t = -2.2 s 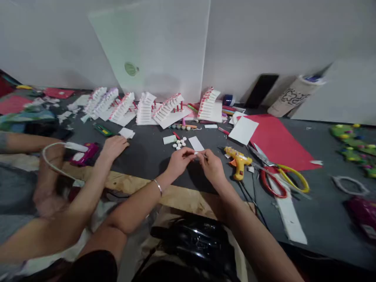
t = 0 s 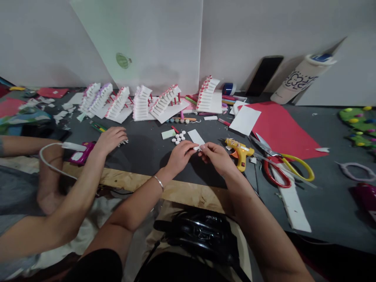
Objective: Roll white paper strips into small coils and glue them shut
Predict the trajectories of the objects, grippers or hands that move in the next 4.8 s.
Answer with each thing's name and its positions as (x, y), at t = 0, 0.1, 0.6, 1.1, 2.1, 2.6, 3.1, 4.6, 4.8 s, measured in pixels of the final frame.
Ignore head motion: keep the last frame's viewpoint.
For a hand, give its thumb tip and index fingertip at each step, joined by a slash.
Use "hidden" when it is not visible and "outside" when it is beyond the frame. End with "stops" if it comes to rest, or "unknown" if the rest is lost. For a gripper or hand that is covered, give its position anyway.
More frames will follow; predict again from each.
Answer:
right hand: (199, 146)/(201, 153) (199, 145)/(201, 152) (197, 148)/(203, 155) (196, 148)/(199, 154) (195, 149)/(195, 154) (196, 149)/(196, 155) (199, 150)/(198, 155) (196, 151)/(196, 149) (206, 141)/(202, 141)

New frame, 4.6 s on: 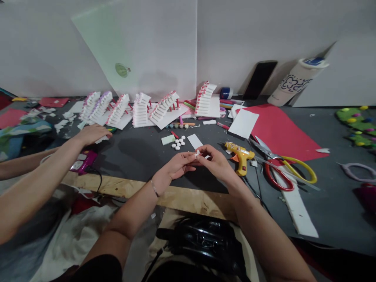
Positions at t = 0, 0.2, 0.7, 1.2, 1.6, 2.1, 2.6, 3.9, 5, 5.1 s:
left hand: (198, 158)/(200, 158) (193, 151)/(196, 152) (192, 151)/(194, 152) (194, 157)/(198, 154) (196, 158)/(197, 151) (197, 156)/(195, 155) (197, 155)/(197, 154) (196, 154)/(196, 152) stops
right hand: (197, 157)/(197, 154) (206, 147)/(202, 147) (207, 145)/(205, 150) (197, 157)/(198, 157) (197, 155)/(198, 157) (198, 153)/(199, 157) (199, 152)/(202, 156) (197, 154)/(198, 156) (206, 151)/(206, 151) (223, 152)/(224, 154)

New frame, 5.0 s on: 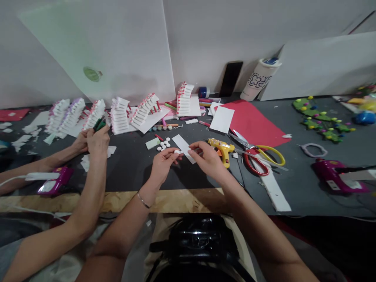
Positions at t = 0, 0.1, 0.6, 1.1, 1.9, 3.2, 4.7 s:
small white paper coil: (177, 152) (178, 152) (184, 157) stops
yellow hot glue gun: (223, 147) (223, 147) (223, 146) (230, 150) (213, 163) (213, 163) (223, 148)
left hand: (180, 153)/(179, 152) (180, 154)/(179, 152) (184, 160)/(185, 157) (186, 159)/(186, 155) (186, 159)/(187, 155) (185, 158)/(186, 154) (184, 156)/(185, 153)
right hand: (190, 151)/(190, 151) (206, 150)/(208, 151) (221, 154)/(228, 155) (221, 158)/(222, 159) (204, 170)/(208, 171) (204, 171)/(210, 171) (189, 160)/(189, 156)

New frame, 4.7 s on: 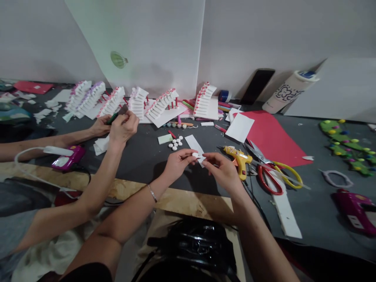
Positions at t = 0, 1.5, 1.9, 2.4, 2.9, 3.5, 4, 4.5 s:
small white paper coil: (195, 155) (197, 160) (200, 164) (201, 166) (197, 161) (198, 160) (198, 159) (187, 154)
left hand: (197, 157)/(197, 154) (200, 162)/(203, 161) (199, 168)/(206, 164) (202, 172)/(206, 170) (200, 165)/(201, 159) (196, 163)/(198, 163) (198, 162)/(198, 159) (187, 157)/(189, 155)
right hand: (202, 162)/(201, 158) (201, 161)/(201, 164) (200, 165)/(205, 157) (199, 169)/(201, 158) (213, 153)/(210, 158) (198, 162)/(198, 162) (200, 163)/(198, 161) (212, 154)/(213, 152)

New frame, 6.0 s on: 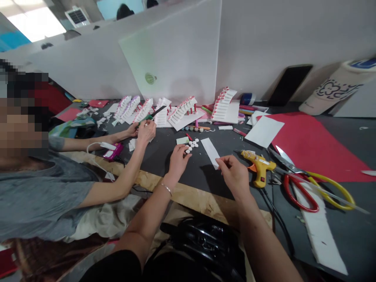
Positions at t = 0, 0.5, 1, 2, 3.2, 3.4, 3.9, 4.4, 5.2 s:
small white paper coil: (188, 151) (185, 166) (186, 164) hidden (183, 146) stops
flat white paper strip: (211, 153) (211, 153) (211, 153) (211, 153) (211, 153) (212, 153) (213, 154) (219, 169) (210, 168)
left hand: (188, 154)/(189, 149) (226, 162)/(230, 151) (184, 165)/(181, 159) (183, 145)/(183, 151) (245, 160)/(243, 142) (221, 136)/(222, 129) (211, 150)/(214, 150) (212, 168)/(213, 171) (195, 169)/(197, 170)
right hand: (217, 158)/(219, 164) (215, 162)/(213, 162) (225, 155)/(228, 158) (228, 152)/(224, 155) (245, 151)/(219, 142) (236, 151)/(221, 151) (271, 157)/(264, 171) (225, 173)/(222, 173) (226, 179)/(225, 179)

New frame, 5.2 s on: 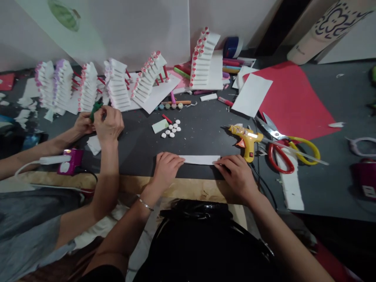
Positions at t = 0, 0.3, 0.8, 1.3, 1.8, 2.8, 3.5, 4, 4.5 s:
flat white paper strip: (200, 160) (201, 158) (213, 159) (214, 158) (200, 159) (198, 152) (192, 160) (191, 164) (192, 164)
left hand: (183, 163)/(184, 161) (192, 160)/(189, 164) (207, 159)/(211, 159) (207, 155)/(206, 161) (176, 150)/(174, 156) (188, 149)/(188, 147) (191, 161)/(191, 153) (182, 163)/(182, 163) (183, 165)/(179, 163)
right hand: (217, 166)/(215, 164) (231, 161)/(221, 160) (222, 162)/(211, 159) (222, 162)/(211, 157) (216, 170)/(218, 173) (213, 149)/(210, 147) (202, 155)/(199, 156) (207, 164)/(205, 164) (211, 163)/(210, 162)

